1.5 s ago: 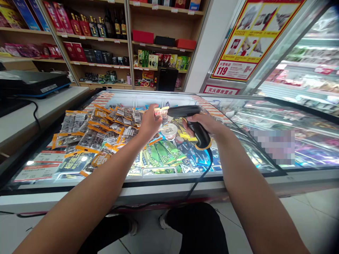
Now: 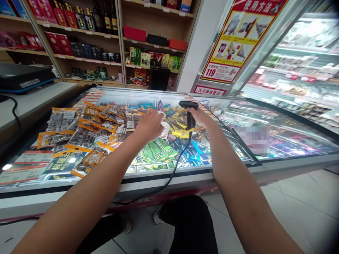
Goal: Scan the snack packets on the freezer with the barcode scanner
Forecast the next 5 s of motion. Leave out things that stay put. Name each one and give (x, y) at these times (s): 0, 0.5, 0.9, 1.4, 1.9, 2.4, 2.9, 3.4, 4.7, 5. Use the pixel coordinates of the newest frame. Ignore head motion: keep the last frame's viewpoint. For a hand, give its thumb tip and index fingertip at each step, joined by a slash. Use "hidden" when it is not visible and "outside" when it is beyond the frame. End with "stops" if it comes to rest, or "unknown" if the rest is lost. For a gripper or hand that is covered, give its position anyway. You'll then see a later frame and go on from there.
black and yellow barcode scanner: (190, 113) (186, 112) (182, 110) (179, 117) (179, 118) (199, 114) (192, 113) (182, 113) (182, 121) (193, 112)
orange-edged snack packet: hidden (173, 129) (168, 123) (152, 105) (152, 105) (144, 117) hidden hidden hidden hidden
orange-edged snack packet: hidden hidden hidden hidden hidden hidden (166, 125) (161, 122) (143, 100) (146, 102)
left hand: (159, 125)/(163, 118) (173, 135)/(171, 129) (172, 126)/(167, 120) (151, 110)/(149, 104) (151, 108)/(148, 103) (137, 112)/(136, 107) (164, 127)/(160, 123) (164, 122)/(158, 118) (148, 104)/(144, 97) (145, 108)/(140, 92)

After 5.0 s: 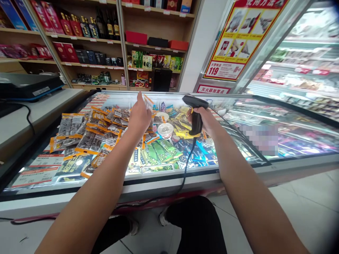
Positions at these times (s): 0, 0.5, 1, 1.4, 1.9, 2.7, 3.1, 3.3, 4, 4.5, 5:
black and yellow barcode scanner: (197, 113) (209, 122) (213, 118) (218, 113) (199, 124) (207, 118) (201, 118) (198, 119) (200, 129) (199, 123) (182, 121)
orange-edged snack packet: hidden hidden (177, 128) (171, 121) (165, 112) hidden hidden hidden hidden hidden hidden
orange-edged snack packet: hidden hidden hidden hidden hidden hidden (185, 135) (183, 129) (169, 119) (167, 124) hidden
left hand: (149, 111)/(143, 95) (168, 127)/(171, 123) (172, 135)/(172, 130) (172, 120)/(170, 123) (158, 109)/(156, 119) (160, 126)/(164, 126) (188, 140)/(182, 133) (186, 138)/(181, 126) (168, 118)/(164, 111) (163, 124)/(165, 114) (166, 135)/(167, 132)
right hand: (194, 111)/(192, 114) (207, 117)/(205, 123) unknown

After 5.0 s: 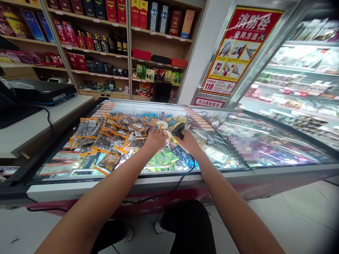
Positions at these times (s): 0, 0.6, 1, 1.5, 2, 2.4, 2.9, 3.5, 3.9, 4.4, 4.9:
black and yellow barcode scanner: (179, 130) hidden hidden hidden hidden (179, 127) (133, 102) (145, 119) (148, 126) (147, 125) (145, 122)
orange-edged snack packet: hidden hidden hidden hidden hidden (154, 144) (154, 144) (155, 143) (169, 122) (171, 122) hidden
left hand: (166, 141)/(166, 138) (128, 102)/(82, 42) (132, 126)/(120, 85) outside/(81, 127) (78, 110)/(107, 143) (141, 136)/(143, 140) (139, 100)/(137, 102) (152, 118)/(147, 121) (153, 123)/(150, 129) (152, 122)/(150, 126) (150, 119)/(148, 123)
right hand: (177, 137)/(181, 133) (168, 124)/(193, 85) (149, 122)/(163, 92) (250, 90)/(198, 136) unknown

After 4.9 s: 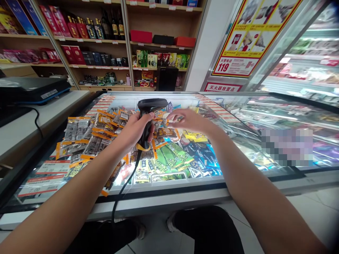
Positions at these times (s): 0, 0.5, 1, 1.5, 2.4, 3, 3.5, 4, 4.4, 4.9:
black and yellow barcode scanner: (148, 118) (148, 118) (157, 124) (160, 130) (146, 116) (152, 123) (157, 123) (146, 115) (149, 117) (153, 122)
orange-edged snack packet: (168, 132) (167, 128) (184, 109) (187, 105) hidden hidden hidden hidden hidden hidden
orange-edged snack packet: hidden hidden hidden hidden (166, 123) (184, 114) (184, 113) hidden hidden hidden
orange-edged snack packet: hidden hidden hidden hidden hidden hidden hidden hidden (167, 123) (181, 114)
left hand: (155, 114)/(152, 119) (155, 114)/(152, 119) (164, 118)/(161, 131) (166, 120)/(165, 134) (152, 107)/(150, 116) (159, 116)/(156, 127) (166, 120)/(161, 132) (153, 107)/(149, 116) (156, 111)/(152, 119) (162, 116)/(157, 125)
right hand: (173, 125)/(169, 121) (171, 129)/(171, 127) (187, 101)/(174, 105) (191, 95)/(176, 103) (162, 125)/(165, 118) (190, 94)/(178, 99) (191, 94)/(175, 99) (168, 119)/(172, 124) (168, 116)/(172, 115) (181, 105)/(180, 104)

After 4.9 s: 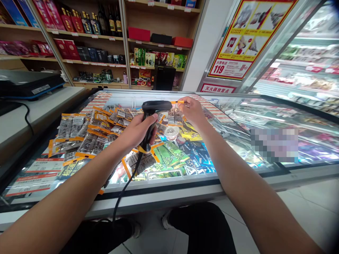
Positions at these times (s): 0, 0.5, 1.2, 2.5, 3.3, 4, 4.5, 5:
black and yellow barcode scanner: (151, 120) (148, 118) (150, 119) (152, 120) (147, 115) (157, 122) (150, 116) (144, 111)
orange-edged snack packet: (177, 113) (193, 115) hidden hidden hidden hidden hidden hidden
orange-edged snack packet: hidden hidden (167, 124) (188, 117) (196, 124) hidden hidden hidden
orange-edged snack packet: hidden hidden hidden hidden (160, 115) (179, 112) (184, 122) (189, 132)
left hand: (159, 114)/(155, 123) (156, 111)/(153, 119) (157, 116)/(153, 122) (160, 112)/(153, 123) (156, 105)/(151, 117) (163, 119)/(157, 128) (158, 110)/(151, 119) (153, 103)/(149, 113)
right hand: (178, 104)/(177, 104) (191, 110)/(193, 106) (160, 135)/(163, 122) (186, 110)/(180, 110) (160, 121)/(161, 110) (179, 102)/(174, 102) (181, 113)/(178, 114) (176, 123)/(186, 113)

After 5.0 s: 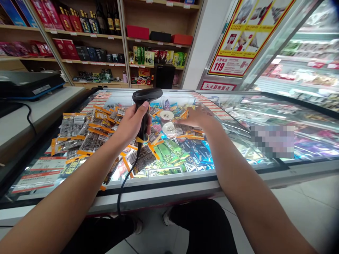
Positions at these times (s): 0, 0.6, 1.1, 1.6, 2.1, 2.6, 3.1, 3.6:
black and yellow barcode scanner: (144, 109) (144, 108) (143, 108) (145, 113) (142, 111) (141, 111) (145, 116) (141, 112)
orange-edged snack packet: hidden hidden (156, 122) (166, 104) (182, 115) (185, 116) hidden hidden
orange-edged snack packet: hidden hidden hidden hidden (155, 135) (153, 130) (166, 109) (181, 116)
left hand: (152, 100)/(148, 111) (151, 98)/(148, 110) (151, 98)/(148, 111) (148, 98)/(148, 114) (144, 96)/(146, 111) (144, 96)/(146, 111) (148, 101)/(149, 116) (144, 96)/(146, 111)
right hand: (176, 121)/(186, 111) (178, 114)/(181, 108) (153, 128)/(156, 123) (165, 110)/(169, 109) (180, 116)/(185, 111) (149, 141)/(149, 125) (164, 113)/(167, 109) (180, 116)/(184, 105)

